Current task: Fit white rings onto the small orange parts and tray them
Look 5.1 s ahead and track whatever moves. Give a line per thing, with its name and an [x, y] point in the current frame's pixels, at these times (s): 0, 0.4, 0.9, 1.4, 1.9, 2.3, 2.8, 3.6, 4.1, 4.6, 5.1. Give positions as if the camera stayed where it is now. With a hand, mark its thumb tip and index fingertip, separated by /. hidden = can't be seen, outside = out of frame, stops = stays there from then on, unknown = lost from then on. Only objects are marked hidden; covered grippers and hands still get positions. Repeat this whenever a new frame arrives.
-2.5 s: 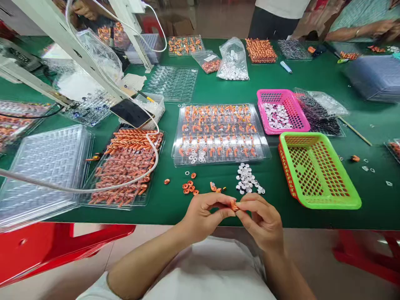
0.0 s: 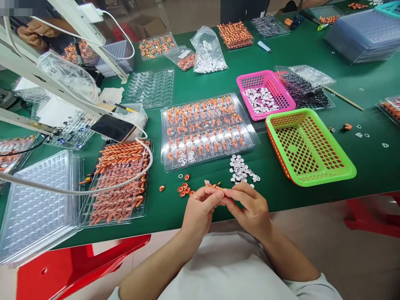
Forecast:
small orange plastic part: [221, 191] [222, 192] [220, 192] [221, 192] [224, 194] [223, 202] [225, 206] [225, 197] [229, 195] [228, 194] [229, 198]
left hand: [223, 192]/[220, 195] [223, 193]/[221, 194] [222, 194]/[219, 199] [222, 193]/[218, 199] [226, 201]/[220, 199] [229, 209]/[228, 200] [226, 211]/[226, 204] [227, 202]/[229, 197] [229, 194]/[231, 200] [229, 196]/[235, 198] [230, 200]/[238, 197]
right hand: [227, 198]/[221, 193] [229, 198]/[222, 191] [229, 201]/[219, 195] [227, 200]/[221, 194] [230, 201]/[227, 196] [233, 208]/[228, 204] [228, 209]/[228, 199] [231, 201]/[228, 194] [232, 195]/[233, 191] [232, 196]/[229, 192] [233, 198]/[231, 196]

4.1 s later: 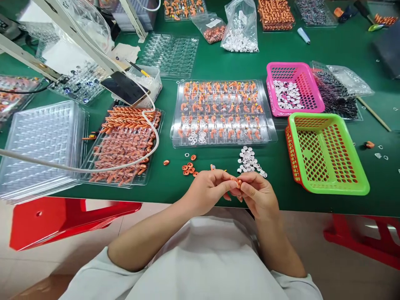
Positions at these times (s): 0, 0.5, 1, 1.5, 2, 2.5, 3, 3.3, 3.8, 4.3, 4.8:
left hand: [240, 183]/[240, 188] [240, 185]/[244, 188] [240, 188]/[248, 187] [239, 189]/[244, 187] [236, 187]/[241, 183] [237, 184]/[234, 183] [234, 183]/[229, 183] [235, 183]/[229, 183] [237, 184]/[227, 184] [234, 182]/[225, 183] [233, 182]/[227, 186]
right hand: [242, 184]/[242, 181] [241, 185]/[238, 181] [242, 188]/[239, 185] [240, 189]/[237, 187] [240, 189]/[238, 181] [238, 190]/[236, 184] [236, 190]/[236, 185] [236, 189]/[235, 186] [236, 188]/[233, 188] [235, 188]/[235, 185] [234, 192]/[228, 180]

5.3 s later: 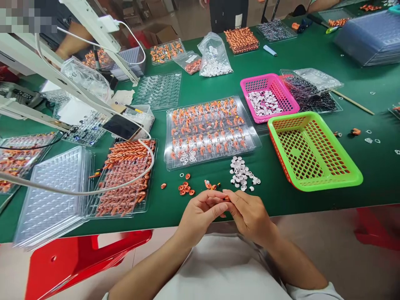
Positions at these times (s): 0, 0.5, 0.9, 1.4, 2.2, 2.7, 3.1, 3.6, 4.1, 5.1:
small orange plastic part: [226, 199] [225, 207] [224, 209] [221, 205] [226, 201] [228, 199] [229, 201] [224, 200] [227, 197] [221, 199]
left hand: [227, 204]/[225, 198] [233, 218]/[231, 195] [232, 218]/[229, 197] [228, 212]/[226, 194] [228, 198]/[224, 199] [228, 195]/[225, 198] [233, 212]/[230, 191] [232, 209]/[229, 193] [227, 207]/[229, 196] [219, 203]/[220, 199]
right hand: [229, 204]/[223, 193] [228, 213]/[221, 203] [229, 217]/[221, 204] [226, 212]/[218, 199] [229, 204]/[223, 195] [227, 204]/[224, 193] [230, 206]/[228, 204] [227, 208]/[222, 204] [223, 201]/[228, 211] [223, 200]/[224, 211]

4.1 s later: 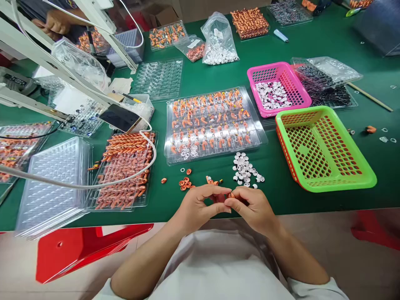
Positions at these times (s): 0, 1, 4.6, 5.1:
left hand: [231, 206]/[232, 194] [222, 202]/[222, 197] [192, 200]/[193, 197] [204, 200]/[205, 198]

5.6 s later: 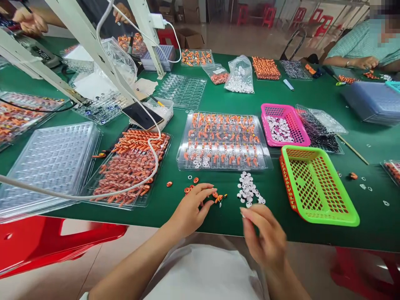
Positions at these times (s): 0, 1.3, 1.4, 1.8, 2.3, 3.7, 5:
orange part with yellow ribbon cable: [219, 198] [238, 204] [237, 204] [239, 217] [237, 213] [234, 221] [251, 244]
left hand: [210, 200]/[218, 192] [233, 212]/[234, 207] [233, 208]/[234, 206] [230, 217]/[234, 221] [231, 212]/[234, 213] [228, 218]/[228, 224] [202, 178]/[202, 175]
right hand: [256, 230]/[251, 222] [244, 208]/[242, 209] [242, 208]/[240, 210] [234, 222]/[228, 201] [238, 216]/[237, 215] [239, 219]/[238, 224] [254, 237]/[254, 243]

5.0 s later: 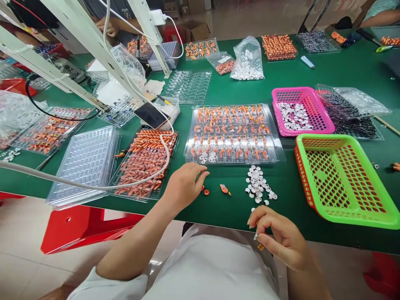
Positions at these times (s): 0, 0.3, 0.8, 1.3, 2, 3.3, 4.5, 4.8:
orange part with yellow ribbon cable: [258, 240] [242, 237] [253, 241] [253, 239] [249, 221] [277, 213] [262, 211] [255, 214]
left hand: [207, 172]/[208, 170] [205, 177]/[202, 174] [225, 185]/[227, 180] [206, 177]/[204, 173] [208, 183]/[207, 181] [252, 213]/[255, 210] [250, 195]/[255, 195] [251, 195]/[257, 193]
right hand: [261, 233]/[261, 240] [245, 235]/[246, 240] [254, 237]/[255, 243] [255, 235]/[257, 241] [253, 219]/[253, 225] [285, 213]/[283, 216] [266, 213]/[265, 215] [260, 217]/[258, 219]

